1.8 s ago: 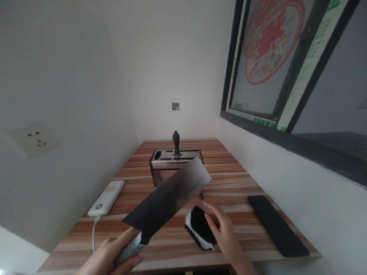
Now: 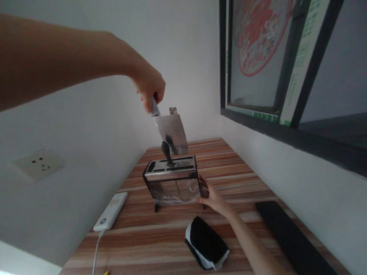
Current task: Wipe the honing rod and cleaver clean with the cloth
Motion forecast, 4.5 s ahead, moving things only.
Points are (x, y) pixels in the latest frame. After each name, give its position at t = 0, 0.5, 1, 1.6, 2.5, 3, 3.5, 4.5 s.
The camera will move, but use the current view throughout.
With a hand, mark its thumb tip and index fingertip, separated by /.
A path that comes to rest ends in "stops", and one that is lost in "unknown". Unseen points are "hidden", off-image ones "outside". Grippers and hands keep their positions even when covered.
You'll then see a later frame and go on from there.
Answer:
steel cleaver with gray handle: hidden hidden hidden (178, 145) (179, 155) (175, 158) (174, 160) (174, 157)

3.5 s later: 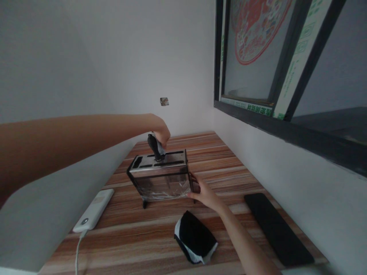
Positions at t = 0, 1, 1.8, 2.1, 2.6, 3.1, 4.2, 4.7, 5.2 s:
steel cleaver with gray handle: (163, 154) (163, 151) (163, 149) (163, 149) (163, 148) (163, 149) (188, 144) (203, 142) (208, 140)
metal and clear plastic knife holder with honing rod: (161, 176) (161, 176) (161, 176) (164, 177) (163, 176) (163, 177) (187, 174) (200, 172) (204, 171)
left hand: (165, 146)/(160, 145) (169, 146)/(164, 142) (115, 182)/(117, 176) (142, 194)/(143, 179) (147, 198)/(149, 184) (146, 200)/(151, 186) (169, 196)/(170, 178) (182, 194)/(181, 172) (186, 193)/(185, 171)
right hand: (187, 195)/(189, 172) (187, 195)/(188, 173) (191, 192)/(196, 168) (189, 193)/(192, 169) (186, 195)/(184, 174) (186, 194)/(185, 172) (209, 192)/(204, 174) (223, 190)/(218, 172) (228, 188)/(223, 173)

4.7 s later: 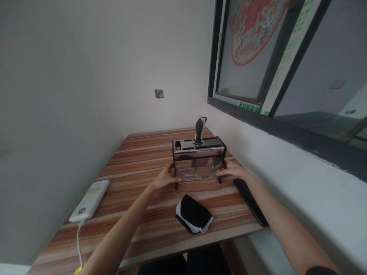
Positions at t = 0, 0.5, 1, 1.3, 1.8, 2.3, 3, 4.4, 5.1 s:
black and white cloth: (194, 215) (194, 215) (194, 215) (193, 215) (192, 212) (209, 204) stops
left hand: (181, 180)/(179, 162) (185, 179)/(183, 161) (172, 185)/(171, 174) (174, 213)/(176, 210) (182, 215)/(183, 212) (189, 200)/(188, 191) (193, 212)/(196, 202) (169, 213)/(170, 223) (171, 218)/(170, 232)
right hand: (217, 175)/(212, 161) (221, 174)/(217, 162) (224, 177)/(227, 161) (205, 207)/(203, 203) (197, 216)/(194, 215) (229, 196)/(228, 190) (228, 207)/(222, 201) (167, 215)/(167, 230) (169, 219)/(171, 238)

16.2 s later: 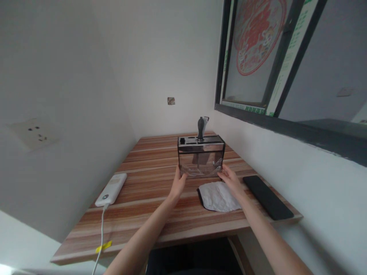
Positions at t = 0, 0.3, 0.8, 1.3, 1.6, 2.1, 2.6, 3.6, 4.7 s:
steel cleaver with gray handle: (204, 130) (203, 130) (204, 129) (204, 129) (204, 129) (196, 127) (167, 128) (153, 133) (150, 133)
metal and clear plastic knife holder with honing rod: (201, 157) (201, 157) (201, 157) (201, 157) (201, 157) (194, 155) (165, 154) (151, 158) (149, 159)
left hand: (186, 173)/(182, 161) (188, 174)/(181, 161) (188, 171)/(185, 158) (184, 171)/(184, 158) (185, 170)/(184, 157) (176, 169)/(176, 156) (149, 168)/(152, 159) (136, 172)/(141, 163) (147, 174)/(149, 169)
right hand: (217, 173)/(216, 166) (216, 171)/(217, 163) (215, 171)/(212, 160) (220, 169)/(213, 159) (220, 168)/(214, 158) (213, 166)/(207, 157) (186, 165)/(182, 152) (172, 168)/(169, 155) (199, 177)/(196, 167)

